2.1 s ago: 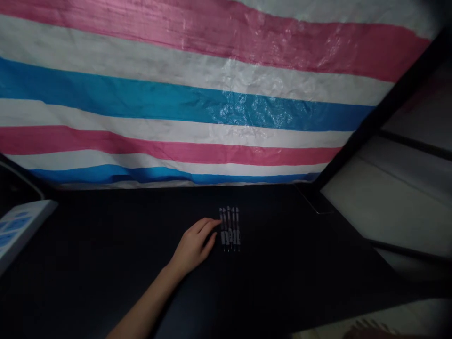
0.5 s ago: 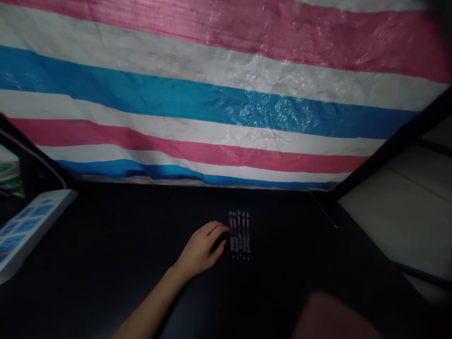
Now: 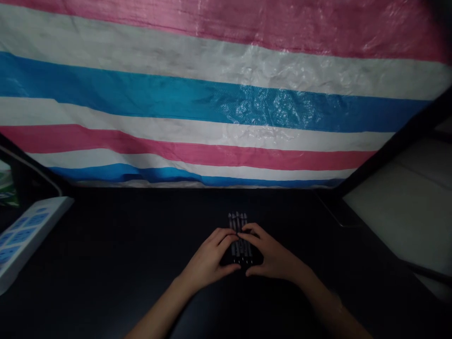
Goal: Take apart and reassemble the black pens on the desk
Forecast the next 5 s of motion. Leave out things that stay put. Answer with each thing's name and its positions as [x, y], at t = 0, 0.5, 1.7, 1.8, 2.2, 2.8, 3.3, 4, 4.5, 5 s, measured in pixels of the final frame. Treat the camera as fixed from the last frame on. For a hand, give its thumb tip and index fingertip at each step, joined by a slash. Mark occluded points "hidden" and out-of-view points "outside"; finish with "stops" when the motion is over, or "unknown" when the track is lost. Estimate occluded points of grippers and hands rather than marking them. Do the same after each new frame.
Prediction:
left hand: [239, 267]/[243, 241] [237, 261]/[244, 245] [235, 258]/[239, 250] [235, 258]/[239, 250] [236, 257]/[239, 249] [235, 258]/[239, 251] [222, 244]/[241, 233] [214, 240]/[231, 241] [225, 245]/[238, 242] [228, 231]/[229, 227]
right hand: [247, 275]/[237, 235] [246, 264]/[236, 241] [244, 263]/[237, 248] [244, 263]/[237, 247] [249, 260]/[240, 245] [249, 262]/[240, 245] [251, 249]/[244, 238] [249, 240]/[245, 242] [230, 243]/[222, 256] [226, 253]/[214, 270]

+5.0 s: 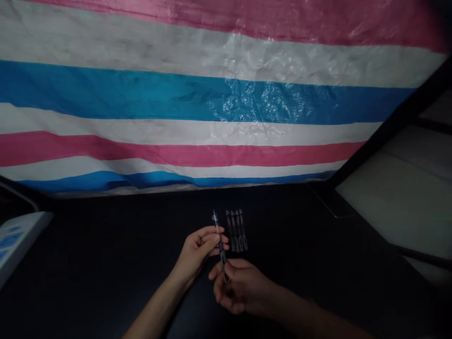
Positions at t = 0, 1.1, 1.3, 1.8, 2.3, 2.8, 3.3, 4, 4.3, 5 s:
black pen with clear barrel: [220, 244] [221, 252] [220, 251] [219, 251] [220, 254] [218, 254] [209, 251] [212, 253] stops
left hand: [223, 235]/[225, 230] [224, 236]/[223, 235] [223, 236]/[223, 234] [222, 236]/[221, 235] [223, 237]/[223, 236] [220, 235]/[220, 234] [207, 226]/[205, 225] [208, 226]/[206, 228] [209, 227]/[206, 229] [213, 234]/[211, 234]
right hand: [222, 258]/[211, 276] [225, 265]/[220, 278] [224, 267]/[218, 276] [223, 271]/[219, 278] [223, 271]/[216, 281] [216, 290]/[218, 295] [213, 309]/[220, 306] [213, 304]/[221, 299] [213, 302]/[221, 298] [213, 299]/[222, 296]

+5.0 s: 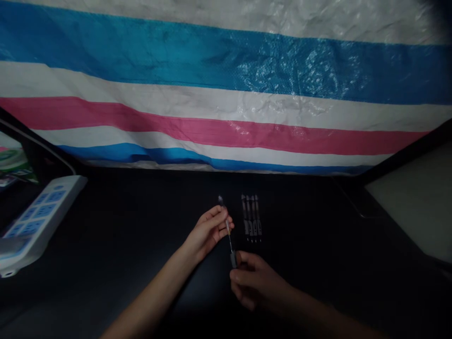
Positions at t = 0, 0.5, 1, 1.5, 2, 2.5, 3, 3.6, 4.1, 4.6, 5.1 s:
left hand: [230, 212]/[227, 213] [238, 225]/[235, 222] [237, 224]/[233, 221] [238, 226]/[235, 223] [237, 226]/[234, 222] [238, 224]/[234, 221] [237, 227]/[235, 223] [239, 221]/[239, 214] [240, 222]/[234, 201] [238, 220]/[233, 201] [235, 216]/[228, 195]
right hand: [228, 271]/[235, 270] [237, 249]/[232, 264] [239, 248]/[230, 259] [236, 252]/[233, 267] [240, 249]/[224, 266] [237, 249]/[231, 259] [240, 248]/[229, 262] [243, 249]/[248, 264] [248, 258]/[258, 271] stops

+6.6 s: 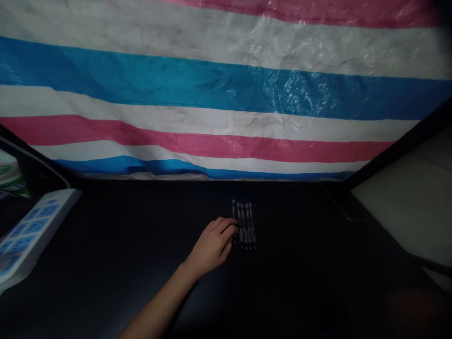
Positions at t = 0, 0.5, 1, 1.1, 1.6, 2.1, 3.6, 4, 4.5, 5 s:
black pen with clear barrel: [240, 226] [240, 226] [240, 226] [240, 226] [238, 223] [271, 229] [235, 244] stops
left hand: [229, 239]/[239, 235] [226, 240]/[238, 236] [229, 238]/[238, 234] [229, 239]/[238, 235] [228, 238]/[239, 236] [231, 242]/[239, 240] [236, 226]/[236, 238] [231, 223]/[231, 233] [234, 225]/[233, 235] [234, 226]/[233, 236]

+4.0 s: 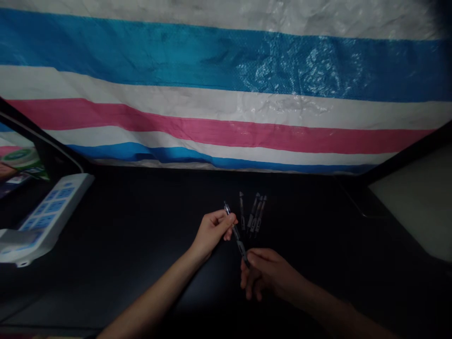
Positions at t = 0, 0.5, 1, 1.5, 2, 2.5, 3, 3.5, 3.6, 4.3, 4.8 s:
left hand: [237, 213]/[236, 224] [239, 215]/[238, 225] [240, 216]/[238, 226] [233, 209]/[232, 221] [227, 204]/[228, 215] [243, 220]/[240, 231] [241, 220]/[239, 229] [240, 218]/[239, 228] [240, 218]/[239, 227] [241, 217]/[239, 227] [243, 223]/[246, 216]
right hand: [245, 254]/[242, 266] [248, 250]/[243, 261] [246, 255]/[245, 260] [241, 281]/[246, 276] [241, 283]/[247, 276] [245, 258]/[249, 268] [246, 253]/[245, 264] [247, 252]/[246, 258] [245, 255]/[250, 259] [245, 253]/[246, 264] [247, 246]/[243, 259]

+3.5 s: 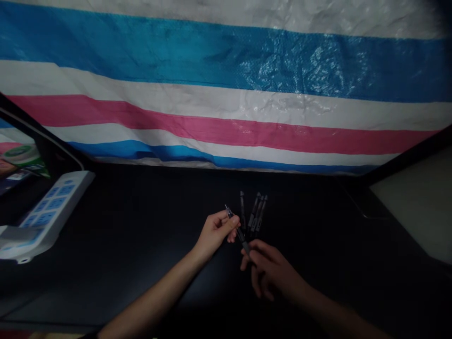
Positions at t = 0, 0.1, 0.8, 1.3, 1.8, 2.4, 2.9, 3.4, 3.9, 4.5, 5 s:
black pen with clear barrel: [239, 233] [241, 236] [240, 232] [240, 227] [240, 234] [237, 230] [236, 231] [234, 227] [233, 221] [240, 218] [239, 215]
left hand: [241, 217]/[239, 227] [241, 217]/[239, 227] [242, 217]/[240, 226] [244, 222]/[247, 216] [245, 226]/[239, 205] [242, 220]/[234, 199] [241, 218]/[234, 199] [238, 214]/[230, 196] [237, 213]/[229, 193] [249, 247]/[251, 210] [247, 240]/[252, 224]
right hand: [247, 251]/[246, 257] [245, 255]/[251, 259] [246, 252]/[247, 263] [248, 245]/[244, 258] [251, 244]/[246, 250] [251, 247]/[246, 253] [250, 246]/[246, 252] [251, 246]/[246, 252] [250, 247]/[245, 252] [257, 238]/[249, 224] [256, 241]/[246, 228]

